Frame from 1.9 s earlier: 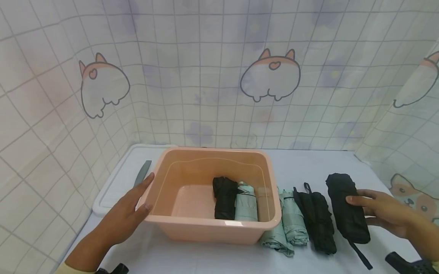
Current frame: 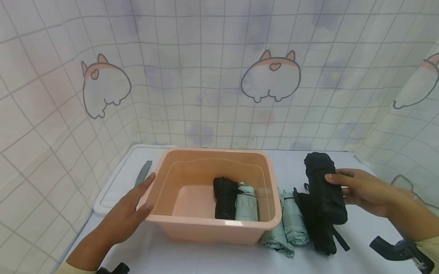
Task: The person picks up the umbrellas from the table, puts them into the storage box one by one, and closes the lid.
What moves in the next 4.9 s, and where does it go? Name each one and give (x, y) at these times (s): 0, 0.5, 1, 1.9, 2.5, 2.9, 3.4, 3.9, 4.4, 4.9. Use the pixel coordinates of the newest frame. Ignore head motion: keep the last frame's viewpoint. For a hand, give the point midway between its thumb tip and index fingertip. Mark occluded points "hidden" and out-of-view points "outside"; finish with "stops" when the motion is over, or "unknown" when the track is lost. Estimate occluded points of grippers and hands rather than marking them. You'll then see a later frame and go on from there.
black folded umbrella with strap: (326, 188) (316, 184) (307, 180) (291, 177) (284, 176) (278, 177) (271, 177) (263, 176) (255, 175) (248, 176)
right hand: (321, 173) (314, 169) (306, 165) (289, 163) (281, 163) (275, 163) (268, 164) (261, 163) (254, 162) (249, 161)

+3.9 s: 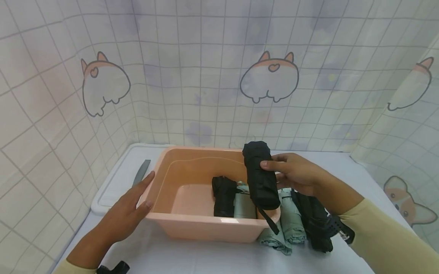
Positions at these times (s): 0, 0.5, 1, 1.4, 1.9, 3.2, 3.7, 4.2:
black folded umbrella with strap: (261, 175) (254, 174) (247, 175) (193, 199) stops
right hand: (260, 162) (253, 161) (248, 160) (247, 161) (263, 160) (310, 180) (322, 191) (321, 201)

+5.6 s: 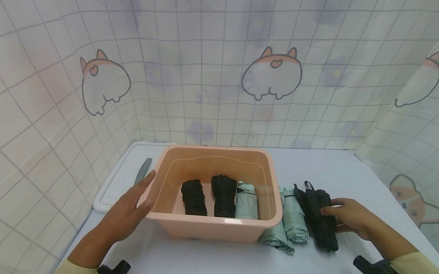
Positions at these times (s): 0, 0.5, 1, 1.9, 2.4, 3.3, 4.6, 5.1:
black folded umbrella with loose flap: (320, 218) (326, 207) (328, 198) (323, 182) (317, 175) (306, 169) (282, 164) (271, 164)
right hand: (319, 204) (327, 194) (329, 186) (323, 171) (317, 165) (307, 158) (284, 153) (274, 152)

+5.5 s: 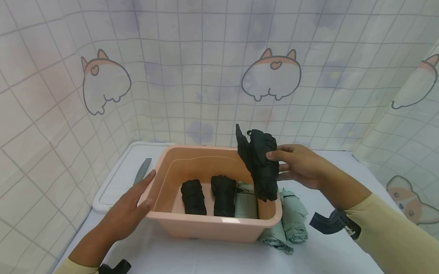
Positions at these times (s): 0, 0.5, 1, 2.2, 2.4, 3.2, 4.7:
black folded umbrella with loose flap: (263, 164) (254, 164) (246, 167) (207, 192) stops
right hand: (264, 153) (257, 153) (250, 154) (235, 158) (237, 159) (262, 158) (303, 186)

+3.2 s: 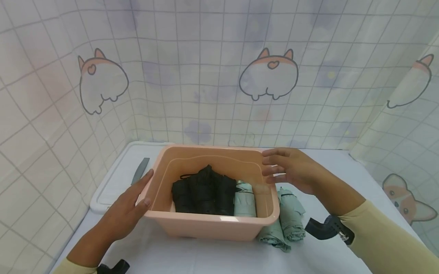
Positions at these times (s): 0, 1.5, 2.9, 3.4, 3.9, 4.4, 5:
right hand: (260, 157) (301, 185) (293, 206) (289, 207) (289, 205) (288, 205) (292, 202)

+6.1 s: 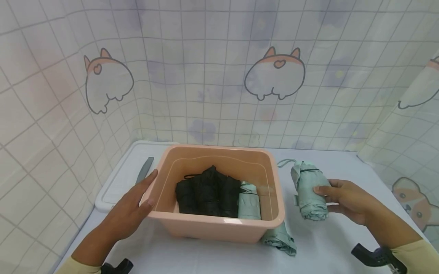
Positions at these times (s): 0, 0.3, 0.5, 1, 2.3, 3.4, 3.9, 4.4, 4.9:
mint green folded umbrella: (311, 191) (313, 187) (313, 184) (312, 178) (293, 172) (244, 199) stops
right hand: (310, 186) (312, 182) (313, 179) (310, 173) (292, 166) (282, 164) (286, 170) (290, 180) (288, 192)

